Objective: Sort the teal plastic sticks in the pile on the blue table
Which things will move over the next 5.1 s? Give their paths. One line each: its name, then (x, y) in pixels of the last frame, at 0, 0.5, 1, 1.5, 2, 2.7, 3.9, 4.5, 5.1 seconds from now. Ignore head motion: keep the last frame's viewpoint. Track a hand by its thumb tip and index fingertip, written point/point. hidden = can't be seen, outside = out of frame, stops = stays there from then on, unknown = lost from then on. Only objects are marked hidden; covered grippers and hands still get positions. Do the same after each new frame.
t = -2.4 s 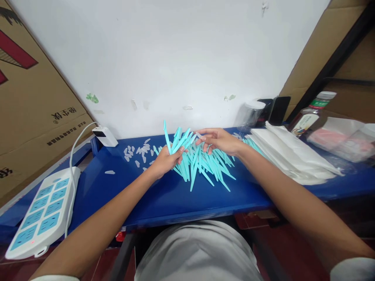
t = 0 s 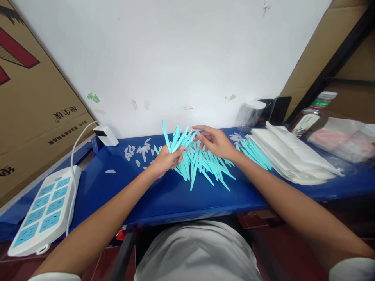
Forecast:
small clear plastic cap: (195, 132) (198, 131) (201, 134) (199, 135) (200, 133) (195, 141) hidden hidden hidden
small clear plastic cap: hidden hidden hidden hidden hidden hidden (233, 137) (230, 138) (213, 126)
left hand: (186, 146)/(187, 154) (188, 148)/(187, 159) (191, 151)/(190, 157) (191, 151)/(190, 158) (191, 151)/(189, 160) (190, 151)/(181, 163) (191, 151)/(176, 160) stops
right hand: (198, 137)/(192, 129) (204, 125)/(204, 129) (198, 132)/(199, 132) (199, 134)/(195, 138) (199, 134)/(198, 134) (191, 144)/(195, 149) (235, 138)/(240, 136) (231, 141)/(236, 143) (210, 131)/(210, 128)

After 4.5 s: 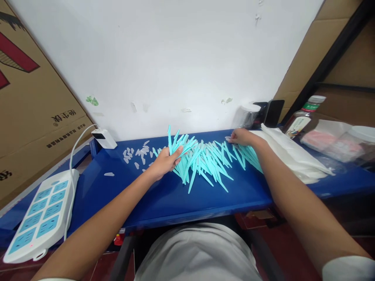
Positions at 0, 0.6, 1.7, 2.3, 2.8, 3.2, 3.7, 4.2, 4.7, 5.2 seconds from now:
small clear plastic cap: (228, 139) (211, 128) (198, 139) (196, 142) (195, 143) hidden hidden hidden hidden hidden
small clear plastic cap: hidden hidden hidden hidden hidden hidden (229, 133) (201, 136) (199, 136) (198, 137)
right hand: (228, 142)/(233, 144) (208, 132)/(208, 129) (199, 142)/(201, 139) (199, 140)/(199, 140) (195, 144)/(195, 146) (223, 133)/(224, 134) (228, 133)/(229, 136) (203, 135)/(200, 135) (202, 136)/(201, 134) (200, 137)/(200, 135)

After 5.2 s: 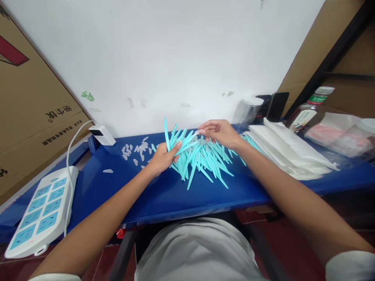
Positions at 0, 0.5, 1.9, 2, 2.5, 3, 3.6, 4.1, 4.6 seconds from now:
small clear plastic cap: hidden hidden hidden hidden (224, 128) (200, 132) (197, 134) (199, 133) (197, 136)
right hand: (199, 133)/(199, 131) (199, 133)/(199, 131) (215, 121)/(215, 124) (224, 126)/(225, 127) (221, 129)/(224, 132) (202, 130)/(202, 130) (200, 132)/(201, 132) (201, 130)/(201, 130) (198, 137)/(197, 136)

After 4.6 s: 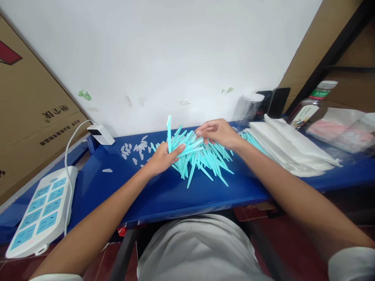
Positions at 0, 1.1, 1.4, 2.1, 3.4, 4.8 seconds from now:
bunch of teal plastic sticks: (179, 142) (180, 144) (178, 142) (176, 140) (174, 140) (165, 136)
small clear plastic cap: hidden (226, 125) (209, 121) (197, 134) (193, 136) hidden
left hand: (186, 147)/(174, 157) (187, 147)/(175, 166) (186, 145)/(177, 162) (181, 141)/(180, 155) (180, 141)/(174, 159) (175, 137)/(177, 148)
right hand: (197, 135)/(196, 134) (227, 125)/(227, 124) (207, 122)/(208, 125) (197, 128)/(201, 132) (191, 139)/(193, 140) (195, 142)/(206, 147)

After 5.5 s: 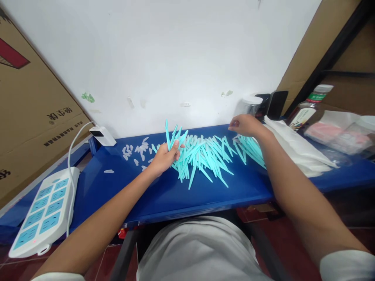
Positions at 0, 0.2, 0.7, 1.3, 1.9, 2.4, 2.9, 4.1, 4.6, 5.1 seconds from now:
small clear plastic cap: hidden hidden hidden (228, 134) (202, 137) (198, 134) (196, 136) (196, 140) hidden hidden
small clear plastic cap: hidden hidden hidden hidden hidden hidden hidden hidden (205, 155) (202, 132)
left hand: (181, 141)/(183, 153) (183, 142)/(185, 151) (183, 143)/(186, 153) (183, 144)/(186, 153) (185, 144)/(186, 156) (185, 146)/(186, 157) (185, 146)/(186, 157) (187, 147)/(183, 163) stops
right hand: (228, 128)/(231, 129) (233, 140)/(235, 135) (237, 142)/(236, 138) (228, 137)/(235, 139) (201, 138)/(207, 140) (199, 135)/(198, 136) (199, 134)/(198, 136) (196, 141)/(201, 143) (204, 161)/(207, 154) (202, 133)/(204, 133)

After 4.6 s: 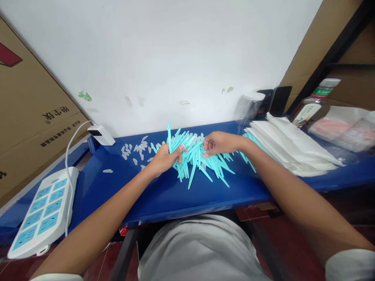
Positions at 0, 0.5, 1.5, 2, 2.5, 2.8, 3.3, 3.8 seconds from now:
small clear plastic cap: (205, 154) (202, 130) (192, 145) hidden hidden hidden hidden hidden
small clear plastic cap: hidden hidden hidden hidden hidden (202, 167) (199, 131) (201, 129)
left hand: (187, 145)/(180, 163) (185, 144)/(182, 165) (189, 150)/(185, 169) (179, 140)/(179, 159) (181, 142)/(180, 161) (182, 142)/(180, 162) (185, 145)/(182, 165) (188, 147)/(183, 168)
right hand: (204, 160)/(207, 152) (202, 130)/(204, 131) (193, 146)/(194, 146) (198, 145)/(204, 144) (205, 173)/(206, 168) (208, 169)/(209, 167) (202, 135)/(200, 130) (199, 128)/(201, 124)

